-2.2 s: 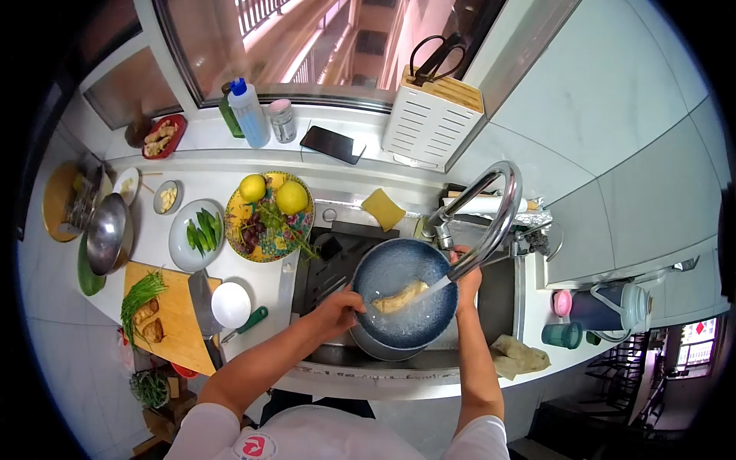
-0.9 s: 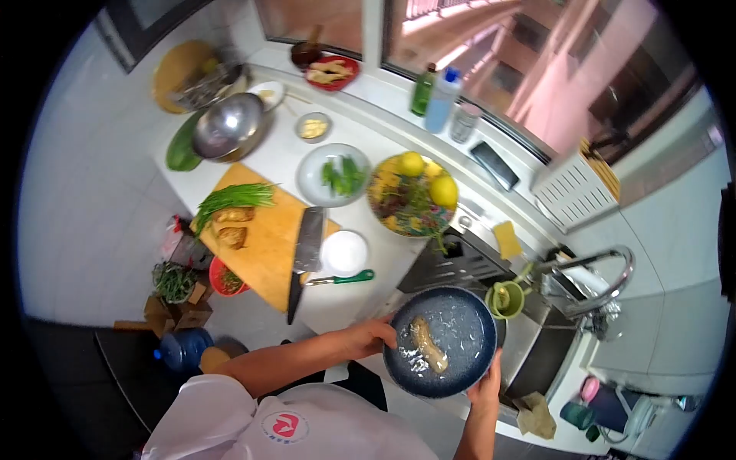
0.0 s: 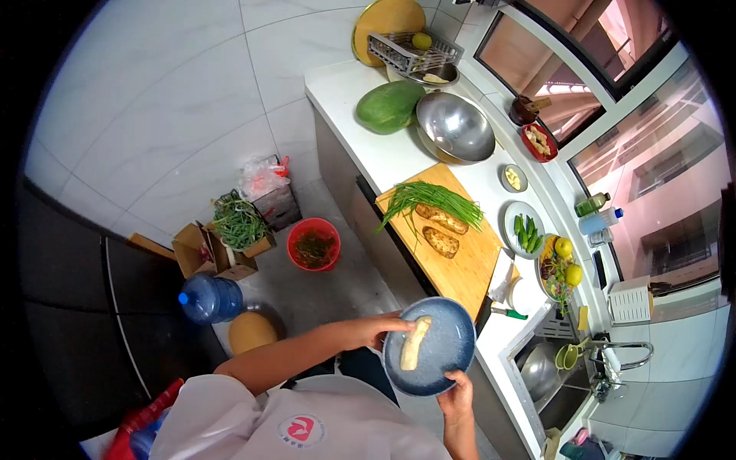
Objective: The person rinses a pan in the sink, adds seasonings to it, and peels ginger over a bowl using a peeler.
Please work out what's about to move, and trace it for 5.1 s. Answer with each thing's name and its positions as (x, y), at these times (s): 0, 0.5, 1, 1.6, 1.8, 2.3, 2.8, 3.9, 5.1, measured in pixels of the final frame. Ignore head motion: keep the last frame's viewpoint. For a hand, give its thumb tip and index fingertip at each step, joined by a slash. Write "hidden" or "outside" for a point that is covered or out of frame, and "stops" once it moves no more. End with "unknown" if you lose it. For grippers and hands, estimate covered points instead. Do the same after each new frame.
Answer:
blue speckled shallow bowl: (429, 346) (390, 312) (372, 318) (359, 321) (355, 318) (358, 308) (363, 303) (359, 300) (357, 299)
pale peeled root piece: (414, 343) (382, 305) (368, 312) (357, 317) (354, 314) (358, 305) (364, 303) (361, 303) (357, 300)
short brown root piece: (440, 242) (440, 242) (449, 243) (429, 250) (365, 251) (332, 251) (314, 243) stops
left hand: (415, 322)/(420, 327) (407, 243)/(413, 224) (441, 252)/(460, 243) (426, 251)/(444, 238) (367, 260)/(374, 238) (331, 254)/(341, 245) (313, 247)/(323, 237) stops
right hand: (446, 374)/(442, 358) (410, 339)/(407, 328) (368, 346)/(375, 341) (357, 342)/(363, 340) (355, 336)/(359, 334) (358, 323)/(361, 318) (360, 316)/(365, 312) (357, 310)/(359, 310) (500, 324)/(507, 315)

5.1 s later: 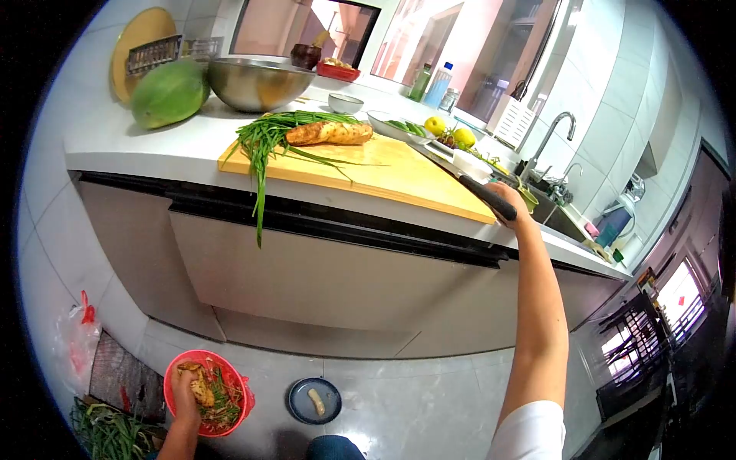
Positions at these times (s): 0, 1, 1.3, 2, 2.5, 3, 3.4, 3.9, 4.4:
short brown root piece: (197, 384) (188, 432) (173, 453) (217, 450) (221, 448) (224, 448) (220, 450) (213, 447) (208, 449)
green-handled peeler: hidden (236, 459) (191, 433) (205, 412) (202, 409) (201, 412) (203, 409) (196, 408) (196, 408)
left hand: (192, 375)/(191, 364) (171, 391)/(197, 416) (166, 418)/(187, 424) (215, 423)/(223, 429) (216, 420)/(223, 424) (216, 419)/(221, 417) (213, 422)/(222, 429) (204, 418)/(217, 426) (204, 420)/(217, 429)
right hand: (489, 200)/(483, 187) (246, 421)/(243, 414) (191, 404)/(189, 400) (200, 385)/(192, 385) (199, 381)/(194, 379) (198, 385)/(197, 379) (204, 375)/(203, 368) (194, 383)/(189, 376) (195, 375)/(192, 374)

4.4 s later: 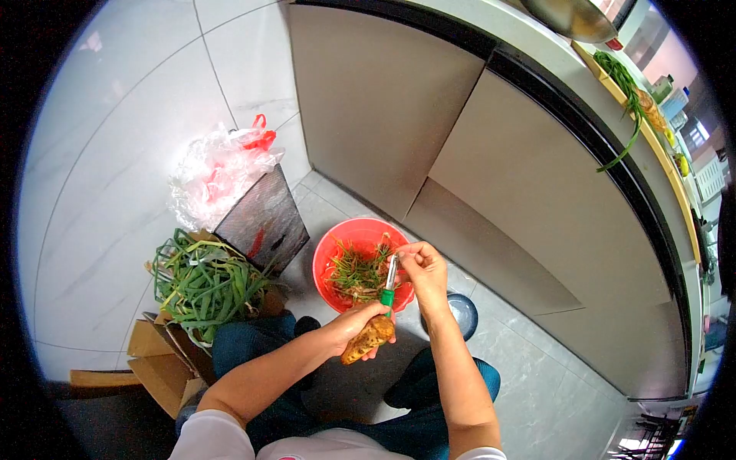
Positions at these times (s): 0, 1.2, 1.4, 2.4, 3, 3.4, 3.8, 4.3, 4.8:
short brown root piece: (368, 339) (374, 322) (365, 305) (351, 293) (347, 284) (354, 296) (350, 288) (355, 282) (343, 276)
green-handled peeler: (389, 291) (374, 270) (416, 263) (369, 295) (369, 285) (378, 282) (384, 275) (383, 288) (407, 277)
left hand: (386, 306)/(393, 321) (384, 287)/(390, 284) (368, 271)/(381, 274) (348, 262)/(366, 271) (344, 258)/(358, 270) (355, 265)/(372, 280) (344, 254)/(369, 268) (347, 270)/(368, 257) (345, 288)/(357, 254)
right hand: (403, 253)/(400, 250) (380, 284)/(375, 284) (398, 267)/(391, 266) (372, 304)/(380, 301) (373, 295)/(376, 296) (379, 286)/(388, 285) (388, 280)/(385, 285) (378, 293)/(385, 290) (397, 282)/(390, 270)

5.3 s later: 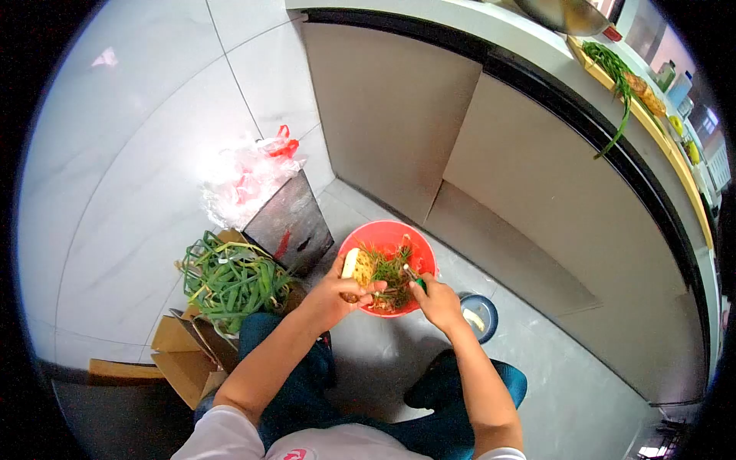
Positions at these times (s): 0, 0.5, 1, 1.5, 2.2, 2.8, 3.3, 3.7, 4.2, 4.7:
short brown root piece: (355, 274) (377, 276) (371, 287) (371, 273) (368, 281) stops
green-handled peeler: (419, 282) (387, 297) (404, 276) (387, 296) (391, 286) (400, 279) (407, 278) (397, 284) (391, 288) (406, 275)
left hand: (359, 292)/(364, 252) (383, 304)/(382, 257) (372, 310)/(378, 271) (367, 294)/(375, 255) (371, 305)/(380, 284) (369, 273)/(380, 267) (367, 267)/(376, 260) (374, 282)/(377, 268) (361, 265)/(375, 270) (362, 267)/(376, 273)
right hand: (414, 286)/(423, 282) (385, 301)/(397, 299) (400, 280)/(410, 283) (383, 299)/(392, 294) (388, 286)/(397, 289) (398, 284)/(405, 289) (403, 284)/(415, 283) (392, 286)/(404, 288) (386, 294)/(399, 293) (407, 276)/(412, 282)

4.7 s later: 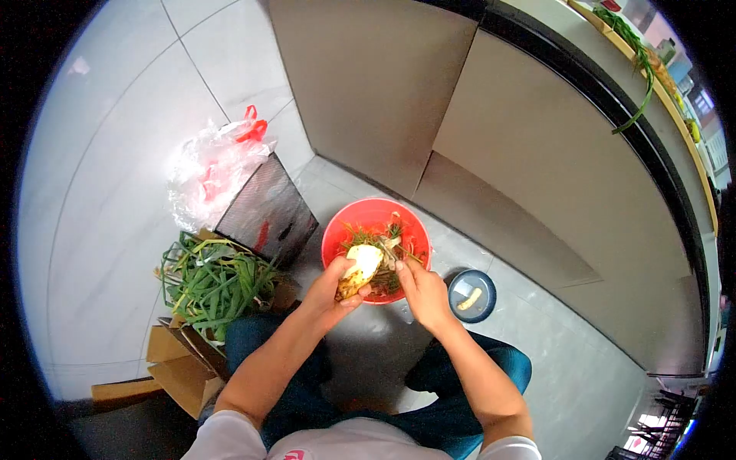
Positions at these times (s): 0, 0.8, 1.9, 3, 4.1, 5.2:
green-handled peeler: (398, 263) (379, 288) (398, 257) (380, 285) (400, 259) (395, 259)
left hand: (349, 259)/(365, 264) (351, 248)/(369, 259) (356, 253)/(382, 273) (352, 260)/(377, 260) (353, 264)/(376, 272) (352, 254)/(379, 266)
right hand: (399, 265)/(405, 269) (374, 295)/(388, 289) (399, 260)/(406, 266) (381, 293)/(391, 286) (397, 268)/(411, 268) (399, 267)/(407, 270)

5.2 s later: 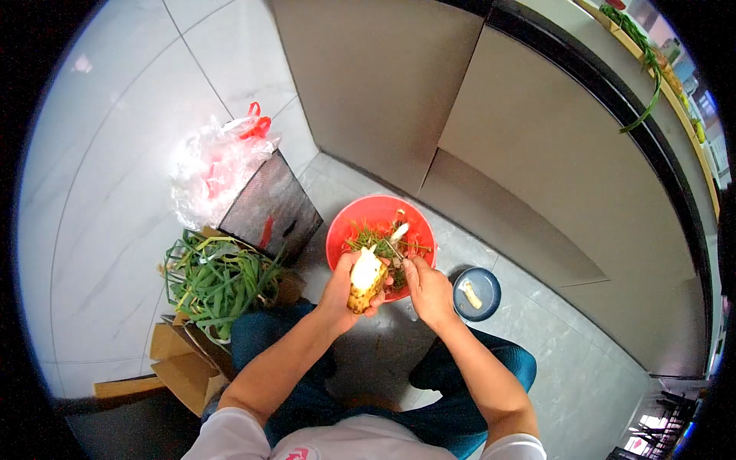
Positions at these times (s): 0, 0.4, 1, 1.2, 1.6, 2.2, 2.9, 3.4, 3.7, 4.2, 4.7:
short brown root piece: (366, 281) (360, 273) (362, 277) (363, 277) (366, 275) (359, 267) (362, 270) (360, 270) (357, 268) (361, 270) (362, 271)
green-handled peeler: (401, 258) (379, 293) (395, 273) (389, 275) (404, 263) (405, 276) (407, 278) (399, 281) (399, 279) (409, 275) (409, 276)
left hand: (358, 252)/(385, 265) (347, 245)/(378, 255) (354, 247)/(379, 263) (353, 246)/(382, 262) (356, 243)/(385, 261) (348, 233)/(375, 251) (353, 237)/(378, 252) (354, 238)/(381, 257) (349, 235)/(377, 254) (356, 237)/(381, 258) (358, 238)/(382, 262)
right hand: (405, 266)/(412, 269) (377, 301)/(387, 293) (400, 273)/(403, 280) (390, 281)/(400, 281) (411, 266)/(406, 276) (405, 282)/(416, 281) (402, 284)/(416, 281) (395, 286)/(409, 281) (394, 286)/(405, 282) (405, 280)/(417, 277) (404, 281)/(411, 277)

